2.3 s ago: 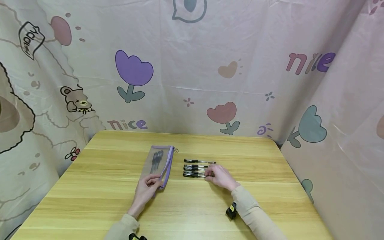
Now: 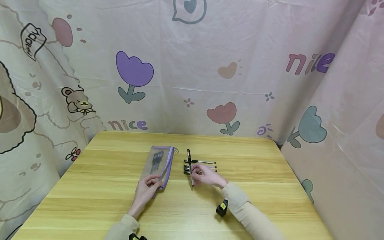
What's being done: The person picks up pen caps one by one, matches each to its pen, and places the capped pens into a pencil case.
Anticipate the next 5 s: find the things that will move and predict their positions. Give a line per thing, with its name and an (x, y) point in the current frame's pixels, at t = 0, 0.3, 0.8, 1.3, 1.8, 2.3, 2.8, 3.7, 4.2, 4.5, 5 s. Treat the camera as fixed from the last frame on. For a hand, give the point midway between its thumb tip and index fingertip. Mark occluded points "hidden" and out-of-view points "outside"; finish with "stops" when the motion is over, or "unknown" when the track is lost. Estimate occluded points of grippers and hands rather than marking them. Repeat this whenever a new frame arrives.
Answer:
black-capped clear pen: (191, 169) (187, 169) (179, 167) (168, 166) hidden hidden hidden hidden hidden hidden hidden
right hand: (187, 176) (182, 174) (174, 172) (162, 170) (158, 170) (166, 170) (189, 176) (202, 174) (200, 175) stops

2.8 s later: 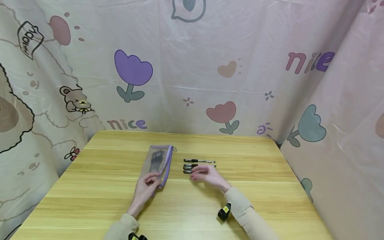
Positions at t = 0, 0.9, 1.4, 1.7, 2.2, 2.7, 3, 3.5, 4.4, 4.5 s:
black-capped clear pen: (200, 172) (200, 172) (199, 172) (199, 172) (199, 172) (199, 171) (197, 172) (196, 170) (190, 170) (188, 170)
right hand: (189, 175) (202, 173) (200, 174) (199, 175) (199, 176) (199, 176) (195, 177) (194, 176) (185, 172) (184, 171)

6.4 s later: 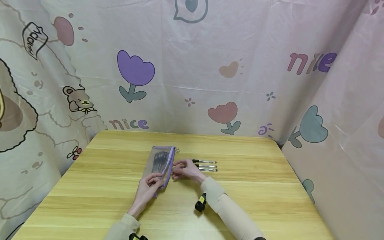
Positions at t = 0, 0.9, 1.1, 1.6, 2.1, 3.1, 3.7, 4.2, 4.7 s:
black-capped clear pen: (201, 169) (201, 169) (201, 169) (200, 169) (201, 169) (199, 168) (193, 164) (183, 167) (175, 166)
right hand: (168, 170) (200, 171) (200, 171) (200, 172) (201, 172) (199, 172) (189, 171) (177, 172) (169, 169)

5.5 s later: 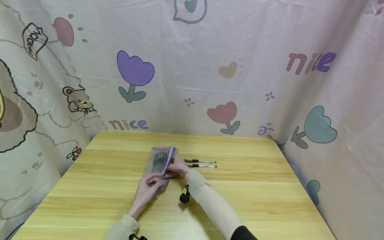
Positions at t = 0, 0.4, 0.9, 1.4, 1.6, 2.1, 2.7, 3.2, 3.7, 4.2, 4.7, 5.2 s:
black-capped clear pen: (200, 166) (200, 166) (200, 166) (200, 166) (200, 166) (201, 166) (201, 167) (196, 165) (192, 162) (184, 164) (174, 166) (168, 167)
right hand: (159, 168) (164, 168) (189, 167) (204, 168) (202, 168) (201, 169) (201, 168) (196, 168) (190, 168) (179, 169) (169, 169) (163, 166)

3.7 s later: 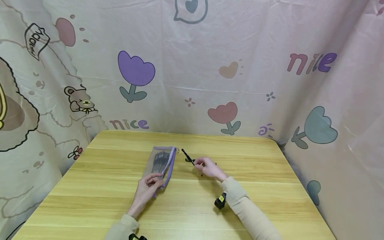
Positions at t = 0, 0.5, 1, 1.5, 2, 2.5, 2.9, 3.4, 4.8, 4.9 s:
black-capped clear pen: (193, 162) (185, 164) (174, 166) (168, 167) hidden hidden hidden hidden hidden hidden
right hand: (191, 168) (180, 169) (169, 169) (163, 166) (162, 169) (175, 166) (194, 161) (198, 162) stops

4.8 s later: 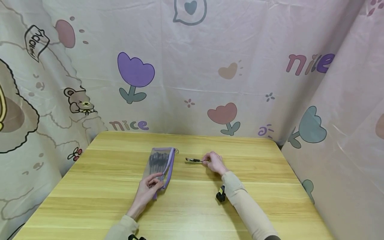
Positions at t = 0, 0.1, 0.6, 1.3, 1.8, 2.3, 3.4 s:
black-capped clear pen: (201, 161) (201, 160) (200, 158) (194, 158) (193, 161) (181, 165) hidden
right hand: (199, 164) (199, 163) (198, 161) (191, 162) (188, 164) (176, 169) (164, 170)

